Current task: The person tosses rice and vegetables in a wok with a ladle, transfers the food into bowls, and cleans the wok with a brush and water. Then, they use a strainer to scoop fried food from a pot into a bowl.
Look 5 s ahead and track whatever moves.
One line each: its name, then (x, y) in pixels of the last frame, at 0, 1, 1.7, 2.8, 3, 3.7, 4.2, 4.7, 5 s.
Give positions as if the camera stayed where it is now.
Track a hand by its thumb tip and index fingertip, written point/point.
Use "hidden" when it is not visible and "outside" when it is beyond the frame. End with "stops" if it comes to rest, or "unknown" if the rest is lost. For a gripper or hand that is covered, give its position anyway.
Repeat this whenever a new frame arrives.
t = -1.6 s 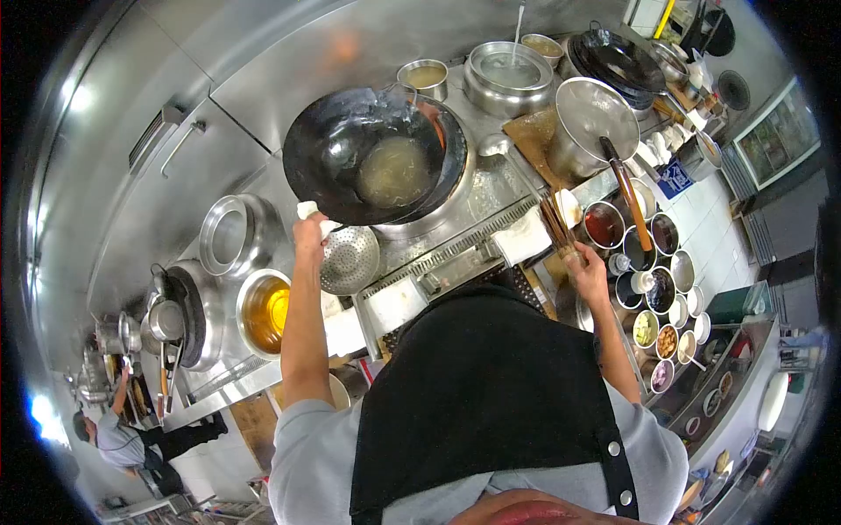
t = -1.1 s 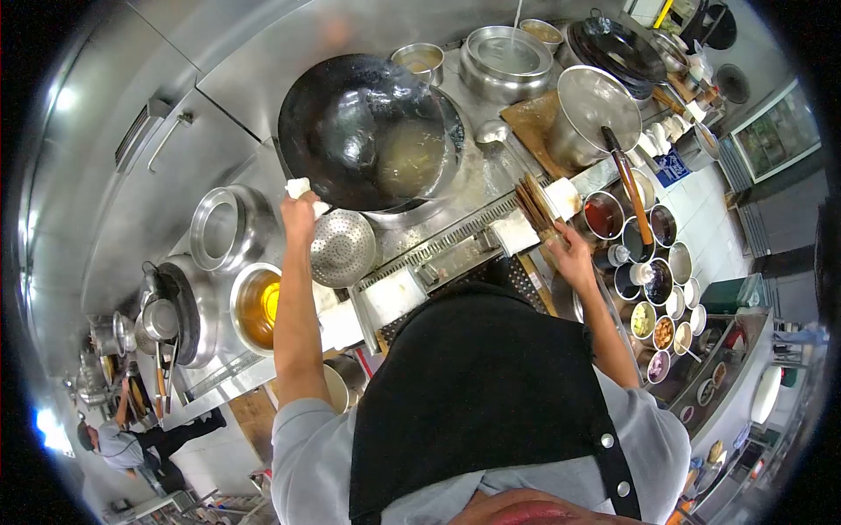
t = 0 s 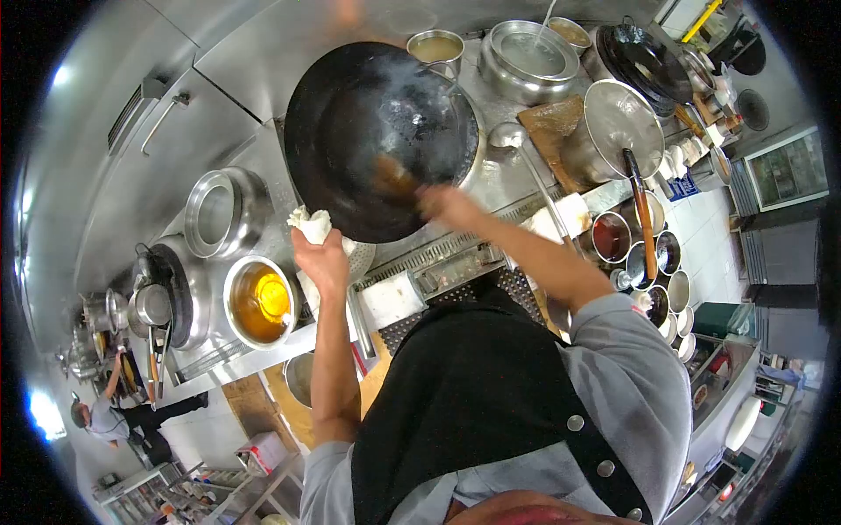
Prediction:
small white cloth: (313, 226) (386, 213) (403, 317) (334, 355) (332, 393) (389, 415) (383, 411) (389, 426) (363, 398)
bamboo wok brush: (401, 181) (508, 197) stops
long-handled steel ladle: (536, 181) (547, 155) (526, 17) (236, 161) (218, 210) (232, 209) (213, 214) (201, 235) (236, 171)
left hand: (331, 226)/(314, 220) (394, 198)/(396, 202) (419, 316)/(408, 308) (345, 359)/(328, 348) (342, 395)/(327, 387) (394, 409)/(393, 411) (386, 402)/(386, 403) (395, 417)/(395, 422) (369, 392)/(371, 395)
right hand: (428, 211)/(417, 196) (547, 216)/(556, 202) (523, 33)/(524, 36) (259, 177)/(254, 157) (230, 221)/(227, 211) (249, 211)/(253, 209) (230, 221)/(227, 204) (208, 232)/(207, 237) (241, 177)/(245, 179)

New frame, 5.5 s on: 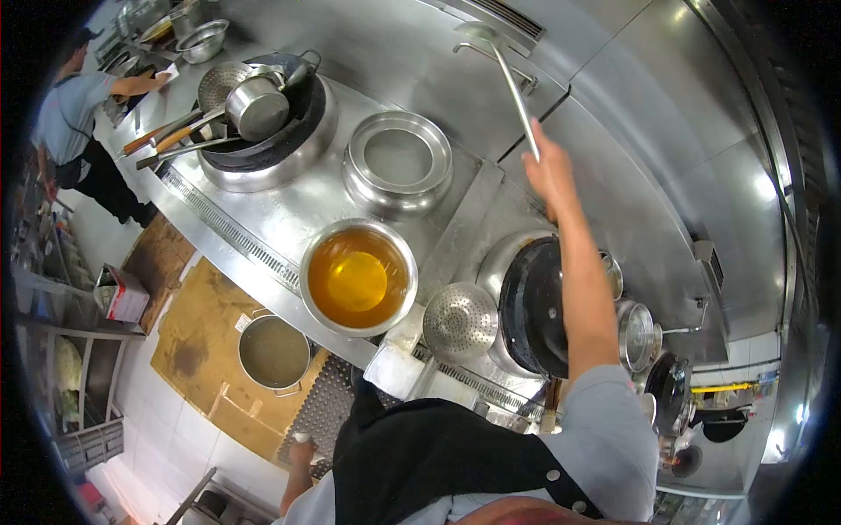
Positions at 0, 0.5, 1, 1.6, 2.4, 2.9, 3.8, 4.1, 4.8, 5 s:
small white cloth: (302, 440) (314, 425) (314, 410) (339, 452) (355, 464) (444, 413) (539, 367) (536, 364) (528, 362) (529, 361)
bamboo wok brush: (551, 403) (551, 403) (551, 403) (551, 403) (551, 403) (551, 403) (551, 403) (554, 396) (572, 293) (552, 330)
long-handled steel ladle: (516, 102) (545, 145) (652, 359) (668, 353) (640, 360) (641, 385) (583, 421) stops
steel swivel faucet: (493, 58) (491, 76) stops
left hand: (315, 439)/(309, 438) (325, 426)/(319, 427) (334, 414)/(327, 416) (357, 455)/(346, 455) (367, 463)/(350, 458) (458, 413)/(449, 402) (550, 362)/(545, 364) (545, 362)/(542, 361) (540, 362)/(530, 354) (539, 362)/(530, 354)
right hand: (527, 152)/(534, 117) (568, 218)/(570, 178) (631, 378)/(635, 371) (654, 357)/(652, 359) (639, 358)/(642, 357) (640, 387)/(636, 392) (563, 444)/(578, 432) (551, 421)/(563, 407) (584, 316)/(585, 312) (571, 350)/(572, 343)

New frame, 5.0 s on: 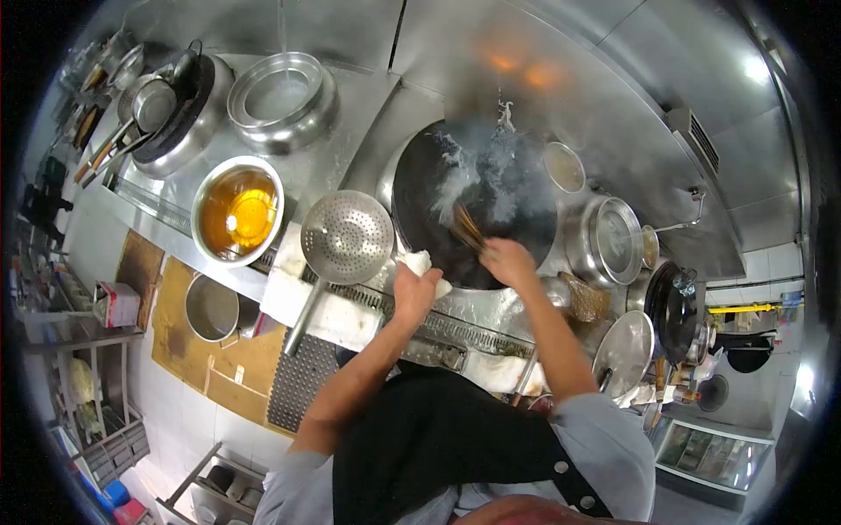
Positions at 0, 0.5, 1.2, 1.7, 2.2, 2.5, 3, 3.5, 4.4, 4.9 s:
black wok: (474, 203) (473, 203) (476, 202) (457, 184) (483, 194) (522, 223) (469, 204) (475, 199) (480, 200) (481, 205)
small white cloth: (420, 268) (414, 259) (417, 258) (371, 216) (390, 212) (441, 261) (399, 252) (427, 267) (428, 272) (429, 275)
bamboo wok brush: (469, 231) (457, 252) (582, 228) (514, 352) (558, 353) (587, 245) (648, 199) (561, 180) (489, 239) (510, 317)
left hand: (434, 269)/(423, 260) (428, 256)/(414, 248) (428, 238)/(429, 250) (387, 221)/(386, 215) (404, 224)/(404, 207) (449, 285)/(439, 259) (416, 259)/(407, 247) (442, 262)/(436, 259) (441, 268)/(439, 266) (440, 263)/(439, 275)
right hand: (487, 250)/(489, 241) (486, 278)/(485, 259) (594, 251)/(600, 239) (510, 382)/(524, 372) (554, 387)/(566, 374) (591, 260)/(587, 256) (631, 213)/(635, 212) (556, 207)/(563, 203) (522, 260)/(515, 246) (514, 344)/(519, 338)

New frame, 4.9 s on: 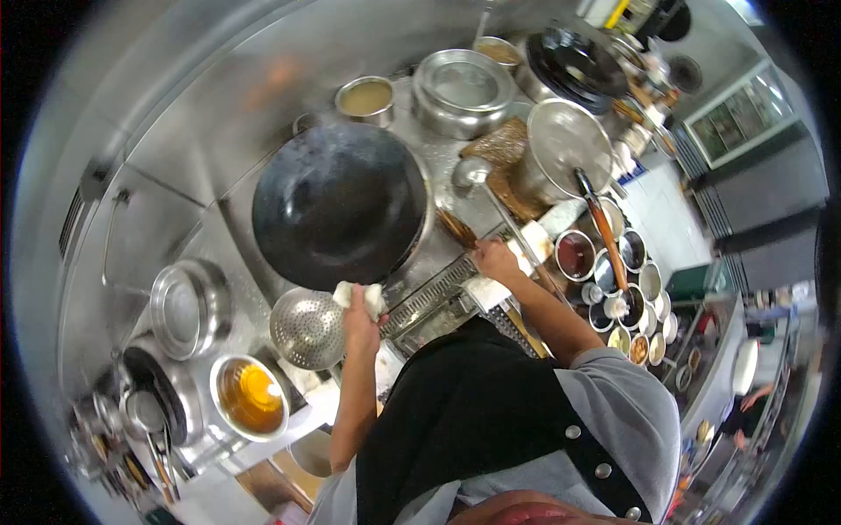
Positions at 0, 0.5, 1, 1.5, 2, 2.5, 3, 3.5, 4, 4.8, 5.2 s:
small white cloth: (360, 297) (409, 347) (614, 252) (535, 250) (495, 251) (489, 248) (522, 257) (559, 230) (569, 231) (564, 188) (564, 174)
bamboo wok brush: (460, 231) (480, 237) stops
long-handled steel ladle: (507, 219) (521, 247) (691, 190) (653, 198) (609, 175) (609, 172) (634, 193) (651, 207) (653, 193) (641, 196) (612, 180)
mesh strainer with wooden handle: (572, 154) (572, 154) (572, 154) (469, 122) (475, 147) (473, 143) (482, 138) (524, 109) (542, 129) (564, 106) (570, 96)
left hand: (354, 283)/(367, 286) (421, 355)/(420, 339) (621, 240)/(623, 237) (550, 256)/(540, 241) (511, 263)/(496, 248) (505, 257)/(488, 243) (539, 271)/(522, 257) (564, 244)/(553, 229) (571, 243)/(558, 227) (579, 202)/(569, 184) (579, 186)/(568, 170)
right hand: (480, 249)/(480, 239) (531, 275)/(534, 264) (668, 247)/(670, 222) (649, 240)/(653, 212) (622, 205)/(615, 185) (628, 198)/(623, 197) (631, 213)/(627, 212) (646, 221)/(645, 223) (658, 222)/(645, 215) (642, 229)/(640, 204) (623, 208)/(614, 186)

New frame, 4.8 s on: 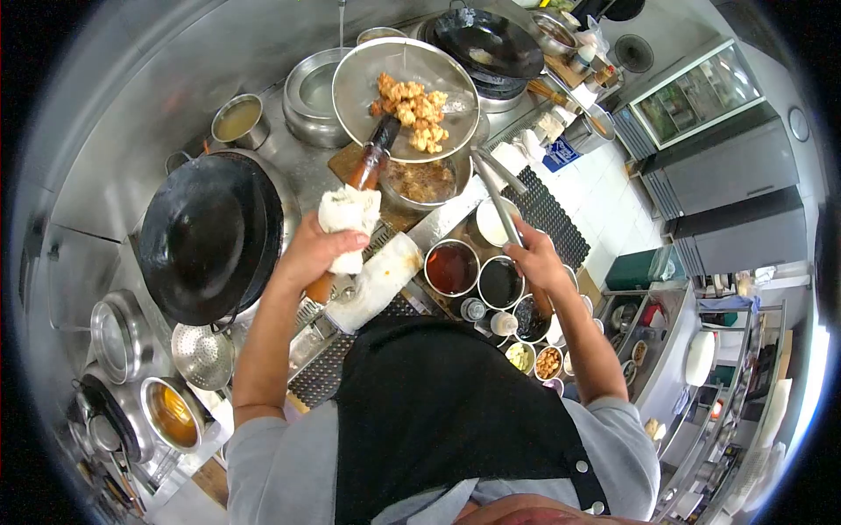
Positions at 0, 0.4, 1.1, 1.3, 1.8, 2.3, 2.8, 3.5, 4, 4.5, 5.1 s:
small white cloth: (348, 220) (338, 207) (325, 236) (336, 237) (342, 253) (399, 265) (395, 266) (347, 189) (324, 214) (339, 218) (340, 244)
long-handled steel ladle: (498, 206) (465, 187) (471, 204) (479, 209) (498, 216) (503, 186) (512, 175) (459, 181) (460, 186) (470, 201) (469, 196)
mesh strainer with wooden handle: (403, 102) (402, 86) (371, 110) (388, 113) (371, 121) (410, 141) (415, 153) (425, 64) (375, 91) (399, 91) (391, 105)
left hand: (365, 237)/(364, 212) (353, 222)/(352, 197) (344, 250)/(339, 228) (358, 250)/(349, 225) (364, 267)/(356, 247) (409, 278)/(403, 257) (409, 281)/(406, 259) (365, 205)/(363, 182) (342, 230)/(338, 207) (361, 233)/(350, 207) (363, 262)/(354, 232)
right hand: (511, 244)/(511, 211) (488, 217)/(482, 189) (497, 220)/(499, 222) (491, 218)/(499, 224) (527, 236)/(517, 231) (544, 233)/(519, 209) (520, 236)/(531, 198) (500, 214)/(479, 184) (485, 203)/(490, 206) (488, 223)/(483, 223) (498, 210)/(493, 211)

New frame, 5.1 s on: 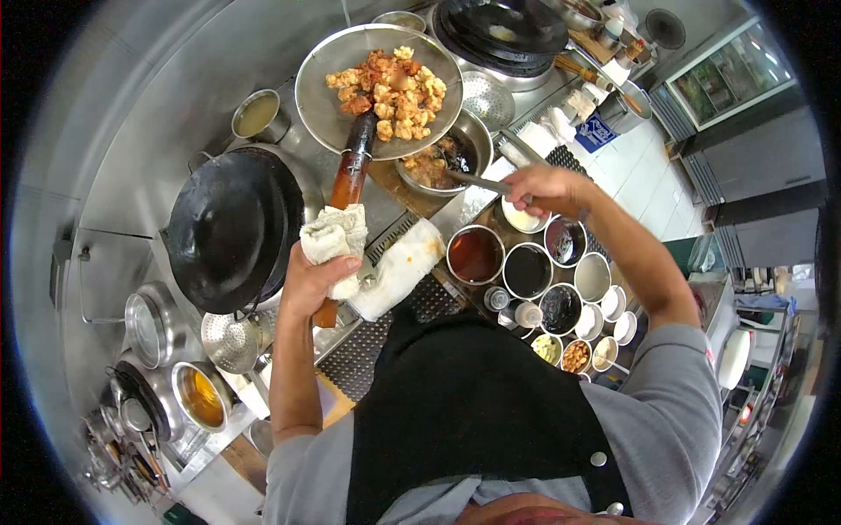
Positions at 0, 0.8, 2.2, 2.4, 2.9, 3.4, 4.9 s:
small white cloth: (335, 240) (307, 287) (402, 250) (378, 215) (344, 167) (334, 174) (335, 280)
long-handled steel ladle: (481, 182) (491, 207) (560, 152) (557, 179) (478, 162) (481, 172) (530, 162)
mesh strainer with wooden handle: (378, 94) (342, 144) (437, 135) (443, 92) (424, 39) (394, 50) (373, 145)
left hand: (356, 259)/(351, 227) (326, 298)/(317, 273) (415, 267)/(415, 241) (393, 236)/(392, 205) (358, 188)/(363, 155) (350, 194)/(351, 165) (353, 297)/(349, 271)
right hand: (512, 197)/(508, 198) (515, 236)/(500, 221) (557, 219)/(567, 182) (565, 221)/(564, 196) (526, 204)/(508, 173) (511, 187)/(512, 188) (567, 210)/(546, 187)

